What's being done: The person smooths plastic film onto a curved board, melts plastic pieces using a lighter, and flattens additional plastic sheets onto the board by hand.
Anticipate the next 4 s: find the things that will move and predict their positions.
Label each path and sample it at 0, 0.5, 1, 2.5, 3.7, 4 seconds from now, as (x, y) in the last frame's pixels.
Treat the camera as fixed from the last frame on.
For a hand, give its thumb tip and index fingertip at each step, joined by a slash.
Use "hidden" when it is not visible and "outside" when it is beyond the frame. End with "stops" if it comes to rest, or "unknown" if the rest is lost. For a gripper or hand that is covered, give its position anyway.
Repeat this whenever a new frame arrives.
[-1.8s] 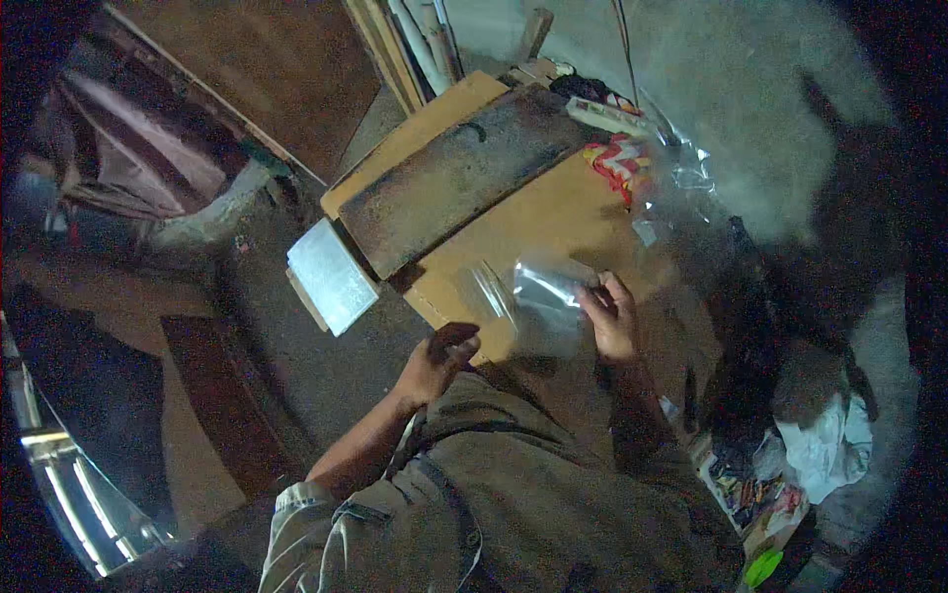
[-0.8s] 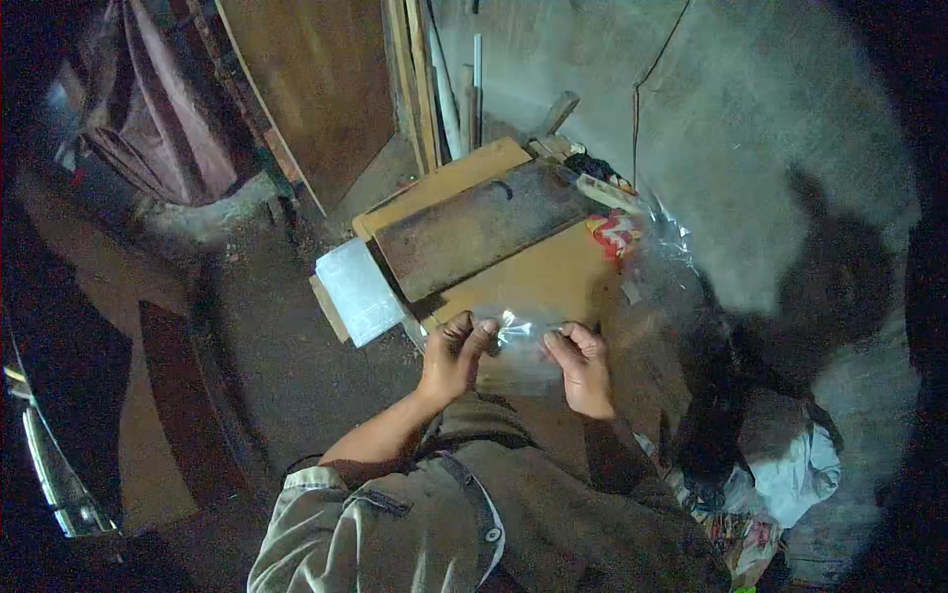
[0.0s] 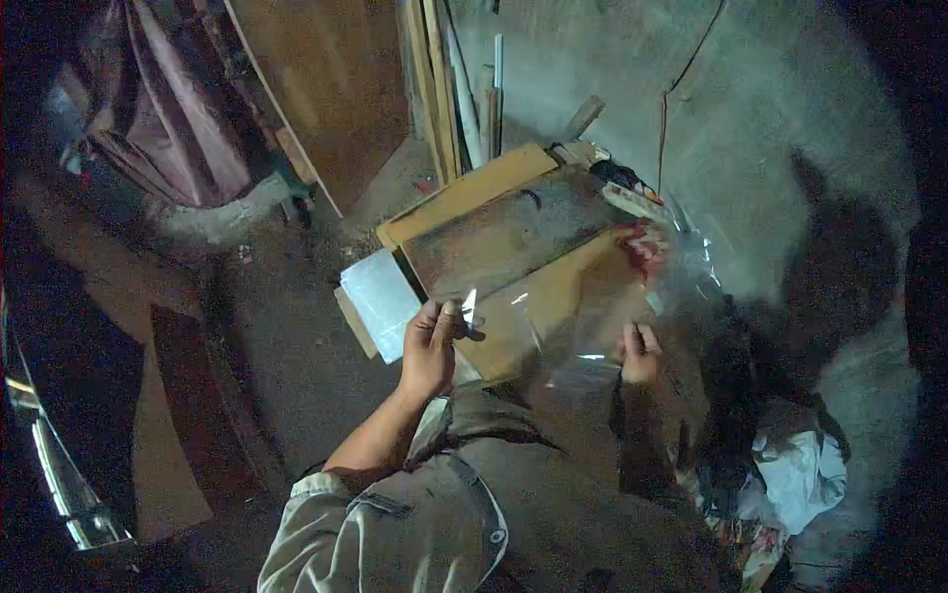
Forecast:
clear plastic sheet: (545, 335) (535, 346) (517, 369) (528, 353) (524, 361) (527, 350)
left hand: (450, 302)/(470, 303) (468, 314)/(483, 325) (493, 356)/(503, 358) (486, 346)/(492, 355) (490, 345)/(489, 343) (492, 347)/(494, 342)
right hand: (635, 325)/(627, 326) (617, 344)/(614, 348) (559, 336)/(538, 353) (577, 317)/(566, 318) (558, 341)/(555, 344) (565, 338)/(566, 343)

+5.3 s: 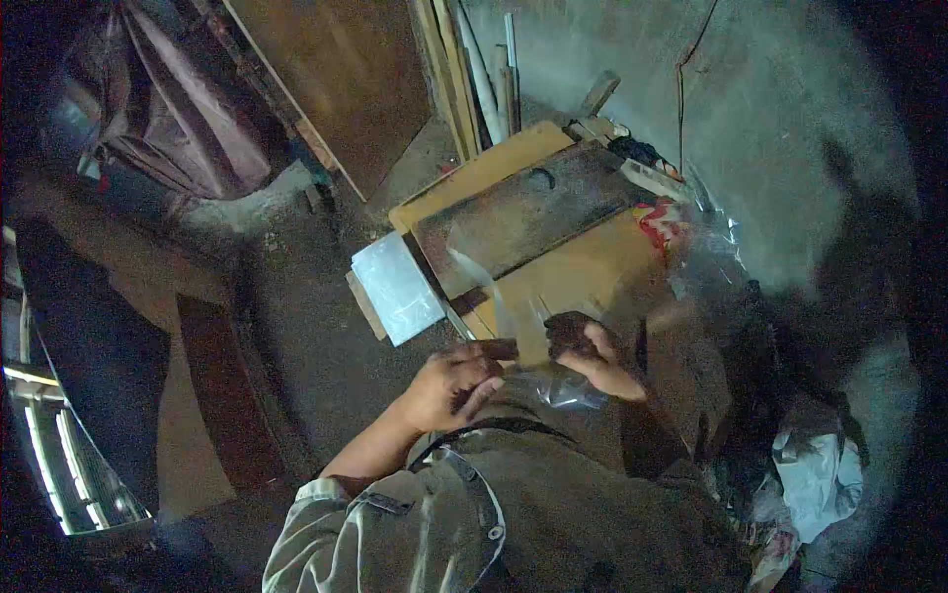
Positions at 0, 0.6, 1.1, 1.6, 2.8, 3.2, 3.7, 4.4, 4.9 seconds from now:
clear plastic sheet: (507, 314) (503, 319) (514, 316) (513, 334) (519, 325) (542, 319) (549, 320) (531, 304) (492, 327)
left hand: (495, 382)/(492, 379) (471, 366)/(466, 367) (458, 346)/(451, 352) (492, 321)/(469, 283) (464, 337)/(468, 342) (269, 385)/(256, 367) (262, 359)/(244, 355) (173, 443)/(116, 401) (429, 290)/(414, 267)
right hand: (556, 355)/(553, 334) (559, 356)/(558, 338) (561, 283)/(557, 278) (526, 295)/(521, 289) (568, 283)/(564, 280) (583, 320)/(578, 313) (574, 322)/(572, 326) (557, 289)/(551, 288) (538, 298)/(531, 295)

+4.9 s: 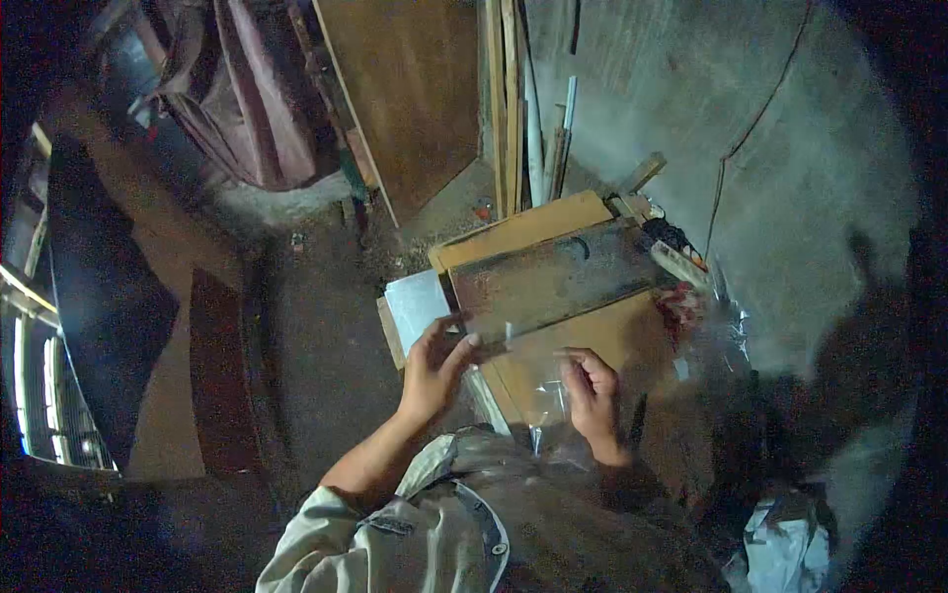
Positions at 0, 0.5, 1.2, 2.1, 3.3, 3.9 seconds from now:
clear plastic sheet: (520, 382) (535, 350) (509, 275) (512, 272) (507, 290) (508, 289)
left hand: (472, 339)/(459, 313) (491, 303)/(496, 311) (515, 338)/(503, 295) (510, 321)/(498, 284) (513, 355)/(501, 317) (524, 352)/(501, 311)
right hand: (565, 364)/(558, 360) (570, 321)/(570, 315) (528, 222)/(533, 221) (523, 288)/(525, 259) (539, 327)/(537, 299) (545, 311)/(540, 283)

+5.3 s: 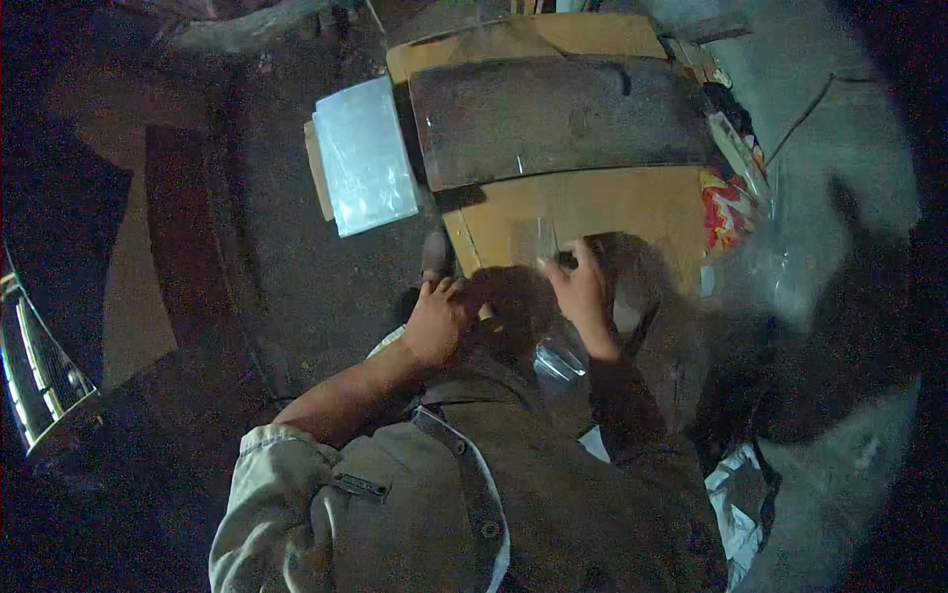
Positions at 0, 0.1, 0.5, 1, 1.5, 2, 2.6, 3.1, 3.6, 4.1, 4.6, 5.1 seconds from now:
small dark curved blade: (624, 77) (624, 77) (624, 77) (624, 77) (624, 77) (624, 77) (624, 77) (624, 77) (623, 75) (647, 94) (539, 157) (536, 156)
narrow clear plastic strip: (547, 240) (547, 240) (558, 242) (547, 253) (537, 261) (530, 206) (527, 174) (522, 165) (521, 168) (521, 168) hidden hidden
left hand: (486, 330)/(480, 286) (488, 331)/(483, 289) (492, 333)/(489, 294) (539, 276)/(536, 250) (525, 256)/(527, 254) (502, 234)/(495, 203) (561, 238)/(529, 181) stops
right hand: (546, 256)/(563, 245) (539, 256)/(558, 245) (550, 241)/(560, 237) (557, 279)/(564, 254) (540, 283)/(549, 264) (543, 217)/(550, 212) (544, 192)/(545, 192) (581, 166)/(583, 167) (613, 83)/(634, 85) (636, 97)/(647, 99) (561, 164)/(563, 154) (556, 163)/(558, 155)

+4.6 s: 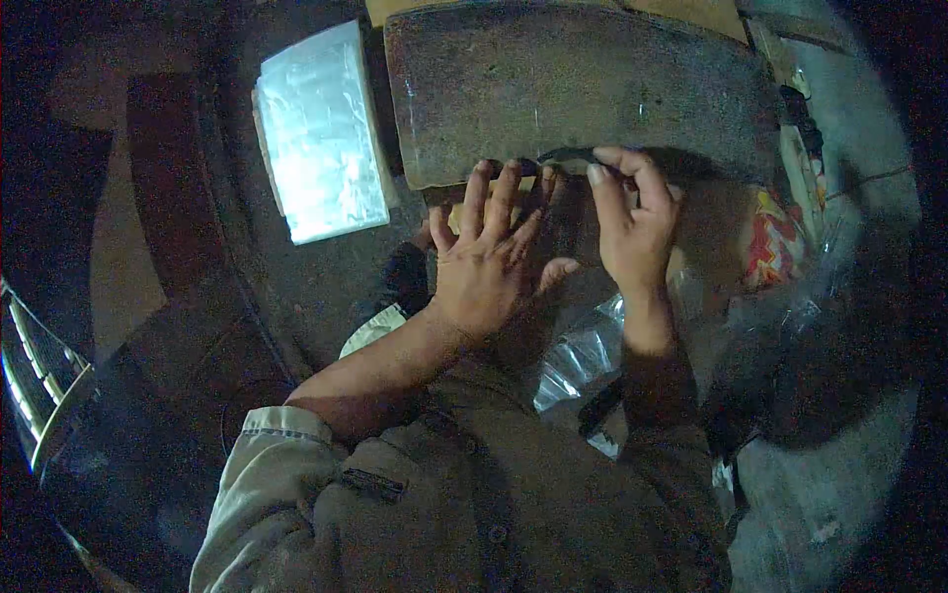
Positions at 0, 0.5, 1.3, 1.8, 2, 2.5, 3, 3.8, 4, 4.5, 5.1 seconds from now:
clear plastic sheet: (523, 93) (523, 93) (523, 93) (523, 93) (523, 81) (490, 320) (406, 574) (543, 103) (526, 87) (517, 93) (518, 90)
small dark curved blade: (570, 154) (566, 152) (714, 96) stops
right hand: (600, 169)/(605, 155) (592, 168)/(598, 155) (711, 118)/(732, 118) (550, 180)/(547, 181) (561, 186)/(563, 214) (478, 422)/(487, 409) (509, 521)/(492, 484) (610, 84)/(611, 89) (618, 94)/(660, 78) (552, 62)/(563, 7) (570, 121)/(586, 65)

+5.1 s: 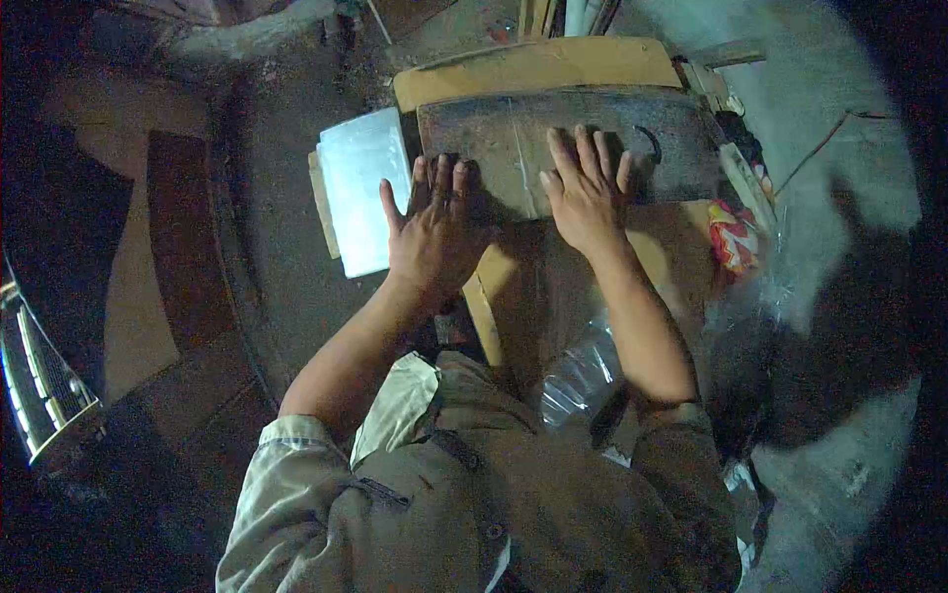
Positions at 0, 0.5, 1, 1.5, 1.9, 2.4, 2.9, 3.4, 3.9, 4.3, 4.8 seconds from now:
narrow clear plastic strip: hidden hidden hidden hidden hidden hidden hidden hidden (562, 307) (554, 272) (563, 293)
left hand: (489, 229)/(461, 165) (493, 247)/(480, 181) (486, 263)/(475, 194) (490, 276)/(485, 209) (490, 278)/(484, 209) (497, 277)/(483, 209) (487, 214)/(491, 158) (497, 228)/(485, 169) (486, 367)/(494, 334) (500, 379)/(499, 336) (529, 338)/(513, 293)
right hand: (550, 177)/(557, 135) (559, 204)/(566, 159) (554, 238)/(557, 191) (550, 249)/(557, 200) (559, 253)/(576, 206) (566, 246)/(574, 201) (545, 189)/(545, 147) (563, 213)/(569, 172) (573, 302)/(583, 293) (550, 286)/(562, 282) (569, 319)/(574, 316)

